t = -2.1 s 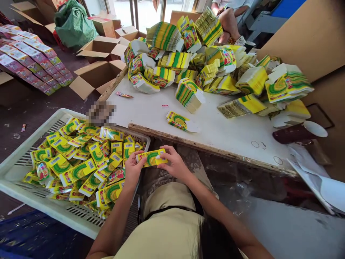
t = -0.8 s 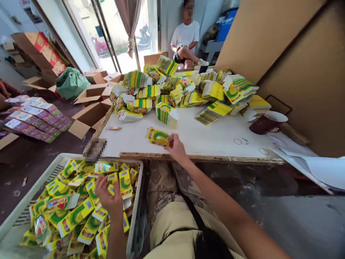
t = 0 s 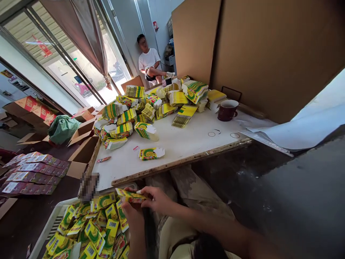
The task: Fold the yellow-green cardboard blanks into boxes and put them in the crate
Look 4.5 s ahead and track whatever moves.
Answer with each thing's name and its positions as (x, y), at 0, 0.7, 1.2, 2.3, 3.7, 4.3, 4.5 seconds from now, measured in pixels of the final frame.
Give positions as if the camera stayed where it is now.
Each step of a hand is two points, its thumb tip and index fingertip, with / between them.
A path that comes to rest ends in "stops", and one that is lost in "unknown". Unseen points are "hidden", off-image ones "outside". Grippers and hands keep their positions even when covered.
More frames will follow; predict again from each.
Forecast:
yellow-green cardboard box: (132, 195) (143, 205) (149, 206) (139, 200) hidden hidden hidden
yellow-green cardboard box: (150, 153) (150, 153) (150, 153) (150, 153) (133, 187) (137, 184) (138, 186)
left hand: (122, 196)/(131, 188) (149, 205)/(138, 196) (155, 209)/(146, 197) (142, 207)/(133, 198) (125, 189)/(130, 178) (127, 189)/(132, 181) unknown
right hand: (140, 207)/(138, 197) (142, 204)/(140, 180) (143, 203)/(139, 190) (142, 205)/(137, 185) (142, 201)/(137, 181) (144, 194)/(141, 187) (145, 194)/(141, 189)

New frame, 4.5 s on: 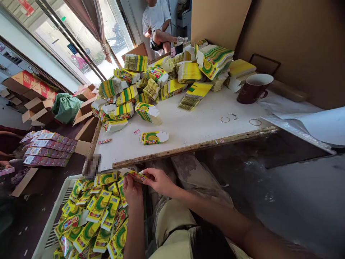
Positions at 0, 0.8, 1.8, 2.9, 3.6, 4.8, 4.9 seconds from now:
yellow-green cardboard box: (135, 176) (145, 178) (143, 181) (141, 181) (134, 179) hidden hidden
yellow-green cardboard box: (153, 137) (153, 137) (153, 137) (153, 137) (153, 137) (133, 184) (134, 179)
right hand: (143, 181)/(140, 176) (145, 174)/(141, 168) (149, 183)/(142, 177) (147, 181)/(142, 177) (143, 171)/(141, 155) (137, 193)/(134, 182) (140, 187)/(137, 179)

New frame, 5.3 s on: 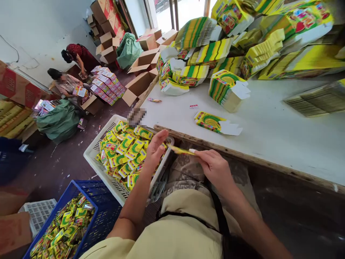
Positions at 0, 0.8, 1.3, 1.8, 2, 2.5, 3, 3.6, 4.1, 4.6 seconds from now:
yellow-green cardboard box: (181, 150) (189, 159) (182, 159) (181, 159) (183, 158) (178, 157) hidden hidden hidden hidden
left hand: (170, 149)/(170, 135) (188, 171)/(186, 151) (182, 167)/(181, 152) (179, 166)/(180, 152) (181, 166)/(182, 152) (178, 165)/(177, 151) (136, 151)/(132, 141) (114, 140)/(102, 135) (121, 163)/(118, 156) (131, 186)/(122, 176)
right hand: (194, 157)/(187, 154) (188, 164)/(185, 147) (189, 166)/(182, 161) (185, 165)/(180, 161) (186, 165)/(182, 162) (177, 162)/(177, 144) (172, 159)/(171, 147) (167, 160)/(164, 151) (189, 143)/(187, 140) (216, 130)/(217, 123)

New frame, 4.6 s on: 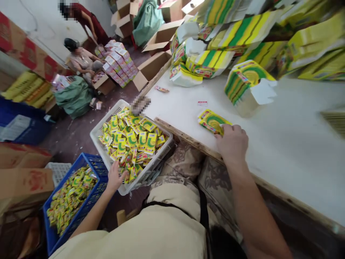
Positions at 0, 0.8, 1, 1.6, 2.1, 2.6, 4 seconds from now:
yellow-green cardboard box: (216, 124) (213, 122) (210, 122) (212, 118) (200, 132) (169, 137) (191, 153)
left hand: (125, 170)/(119, 160) (130, 164)/(124, 159) (132, 156)/(126, 146) (147, 147)/(144, 140) (203, 148)/(202, 139) (171, 133)/(183, 128) (190, 168)/(189, 140)
right hand: (217, 134)/(220, 126) (215, 133)/(223, 123) (212, 131)/(221, 123) (218, 131)/(225, 119) (205, 143)/(213, 128) (178, 152)/(182, 137) (192, 147)/(192, 134)

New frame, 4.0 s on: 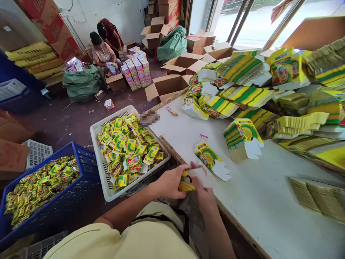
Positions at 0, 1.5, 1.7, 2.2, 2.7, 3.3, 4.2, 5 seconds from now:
yellow-green cardboard box: (189, 181) (184, 175) (185, 180) (187, 179) (187, 173) hidden hidden hidden
yellow-green cardboard box: (209, 158) (209, 158) (209, 158) (209, 158) (209, 158) (207, 154) (190, 173) (192, 183)
left hand: (186, 194)/(190, 169) (182, 186)/(185, 170) (181, 188)/(184, 173) (183, 186)/(188, 173) (180, 178)/(183, 165) (179, 172)/(176, 157) (188, 177)/(185, 151) (192, 199)/(195, 176)
right hand: (193, 176)/(194, 164) (188, 184)/(186, 178) (187, 188)/(184, 181) (188, 187)/(188, 180) (188, 178)/(195, 166) (209, 167)/(216, 160) (200, 180)/(199, 179) (192, 182)/(193, 169)

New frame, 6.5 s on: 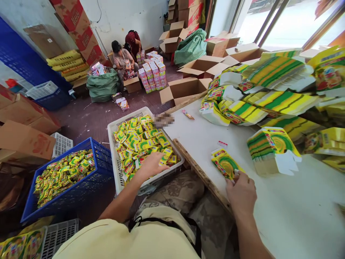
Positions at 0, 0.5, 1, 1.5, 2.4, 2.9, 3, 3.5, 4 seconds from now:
yellow-green cardboard box: (227, 165) (201, 172) (211, 178) (212, 177) (213, 181) (211, 190) (211, 197) (209, 186) (207, 189)
left hand: (169, 168)/(168, 156) (201, 162)/(207, 165) (213, 174)/(209, 167) (206, 173)/(211, 172) (204, 175)/(203, 154) (211, 205)/(214, 178) (211, 209)/(221, 181) (205, 199)/(208, 173) (203, 198)/(207, 181)
right hand: (229, 177)/(235, 172) (201, 189)/(207, 182) (211, 188)/(214, 181) (215, 186)/(216, 182) (225, 193)/(223, 190) unknown

